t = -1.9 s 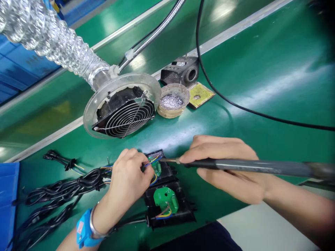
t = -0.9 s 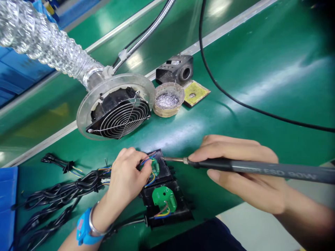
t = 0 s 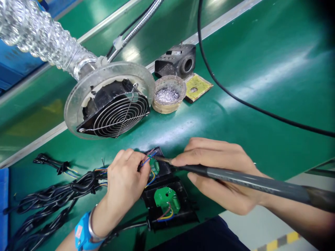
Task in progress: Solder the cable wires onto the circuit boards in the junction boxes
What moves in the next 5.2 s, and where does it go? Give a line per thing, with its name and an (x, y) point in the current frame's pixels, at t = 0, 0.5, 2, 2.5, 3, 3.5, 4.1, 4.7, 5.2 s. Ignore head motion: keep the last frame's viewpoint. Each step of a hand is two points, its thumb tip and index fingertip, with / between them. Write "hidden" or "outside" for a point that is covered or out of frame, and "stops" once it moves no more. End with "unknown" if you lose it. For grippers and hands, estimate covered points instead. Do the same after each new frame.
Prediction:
soldering iron: (230, 176) (262, 178) (199, 191) (194, 192) (258, 213) (233, 208) (226, 218) (248, 212) (253, 227)
left hand: (145, 159)/(145, 162) (146, 159)/(145, 162) (152, 163)/(155, 161) (152, 163)/(155, 163) (148, 159)/(151, 162) (148, 158)/(151, 161) (149, 157)/(150, 162) (149, 160)/(152, 157) (150, 162)/(153, 161)
right hand: (193, 170)/(173, 167) (219, 171)/(199, 165) (174, 174)/(168, 163) (169, 168)/(158, 163) (207, 184)/(191, 165) (198, 186)/(180, 177) (196, 191)/(179, 184) (205, 184)/(193, 170) (209, 197)/(193, 185)

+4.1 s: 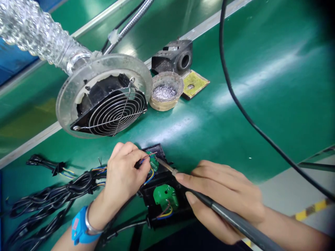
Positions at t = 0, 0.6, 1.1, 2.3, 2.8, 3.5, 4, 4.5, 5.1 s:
soldering iron: (225, 213) (246, 206) (252, 221) (258, 244) (224, 226) (192, 210) (193, 211) (192, 211) (259, 240)
black junction box with green circuit board: (154, 162) (154, 162) (154, 162) (154, 162) (150, 168) (146, 176) (145, 175) (144, 163) (144, 163)
bundled black cable with coloured wires: (58, 192) (58, 192) (58, 192) (58, 192) (58, 192) (72, 198) (59, 161) stops
bundled black cable with coloured wires: hidden hidden hidden hidden (34, 250) outside outside hidden hidden
left hand: (146, 156)/(148, 161) (147, 158)/(150, 156) (148, 160)/(151, 159) (147, 160)/(151, 160) (146, 169)/(146, 168) (53, 214)/(57, 197) (69, 205)/(72, 200) (129, 244)/(134, 236) (169, 195)/(172, 199)
right hand: (194, 188)/(177, 181) (203, 180)/(192, 167) (207, 193)/(191, 182) (213, 206)/(200, 195) unknown

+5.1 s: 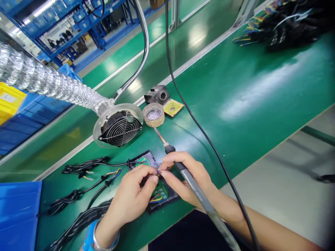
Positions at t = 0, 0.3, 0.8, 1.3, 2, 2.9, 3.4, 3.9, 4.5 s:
soldering iron: (193, 184) (195, 184) (189, 192) (191, 184) (192, 192) (224, 177) (209, 180) (211, 179) (218, 178)
bundled black cable with coloured wires: (86, 219) (88, 218) (86, 211) (89, 209) (86, 216) (97, 204) (100, 202) stops
left hand: (156, 176)/(159, 181) (156, 175)/(157, 179) (155, 176)/(155, 186) (158, 180)/(159, 181) (156, 185)/(158, 188) stops
right hand: (166, 172)/(164, 163) (166, 170)/(166, 161) (165, 173)/(161, 173) (163, 177)/(163, 165) (164, 182)/(159, 168) (201, 178)/(183, 169) (189, 185)/(176, 185) (191, 182)/(178, 184) (200, 180)/(184, 180)

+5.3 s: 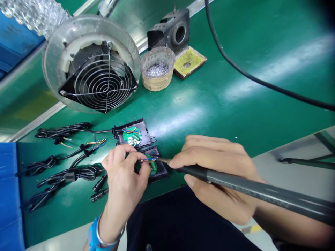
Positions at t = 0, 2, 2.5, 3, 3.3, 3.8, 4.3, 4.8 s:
soldering iron: (230, 181) hidden (197, 184) (196, 186) (201, 186) (186, 191) (186, 188) (179, 189)
bundled black cable with coloured wires: (70, 176) (74, 176) (74, 176) (70, 177) (66, 180) stops
left hand: (141, 159)/(145, 159) (141, 156)/(144, 158) (144, 157)/(146, 156) (148, 161)/(151, 160) (148, 161)/(153, 160) (149, 162)/(151, 164) (143, 161)/(148, 164) (146, 159)/(150, 161)

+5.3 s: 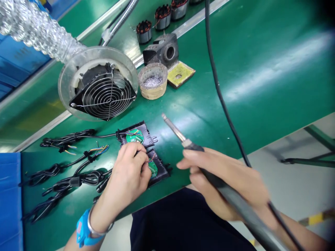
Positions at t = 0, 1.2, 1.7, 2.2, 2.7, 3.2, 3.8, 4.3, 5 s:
soldering iron: (233, 197) (210, 223) (219, 217) (214, 215) (223, 192) (191, 185) (213, 197) (219, 213) (218, 213)
right hand: (190, 171)/(178, 160) (185, 196)/(168, 191) (191, 195)/(174, 188) (187, 194)/(171, 188) (182, 165)/(175, 150) (161, 164)/(157, 158) (178, 173)/(166, 163) (187, 192)/(172, 183) (187, 190)/(173, 183)

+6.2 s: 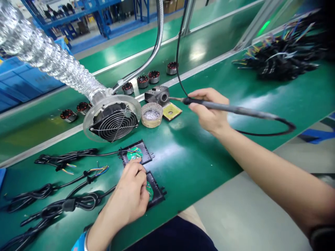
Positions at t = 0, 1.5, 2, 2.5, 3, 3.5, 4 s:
soldering iron: (220, 107) (182, 105) stops
black junction box with green circuit board: (152, 190) (152, 190) (157, 191) (154, 193) (160, 197) (147, 194) (139, 198)
bundled black cable with coloured wires: (69, 205) (220, 150) (222, 166) (214, 159) (202, 151) (199, 153) (200, 161)
left hand: (142, 187)/(148, 189) (96, 239)/(102, 230) (156, 208)/(149, 183) (155, 207)/(156, 191) (158, 203)/(157, 187) (148, 210)/(153, 187) (121, 216)/(124, 210)
right hand: (188, 105)/(184, 99) (193, 167)/(165, 148) (167, 182)/(161, 177) (167, 181)/(167, 189) (171, 184)/(169, 187) (161, 181)/(161, 187) (131, 208)/(131, 205)

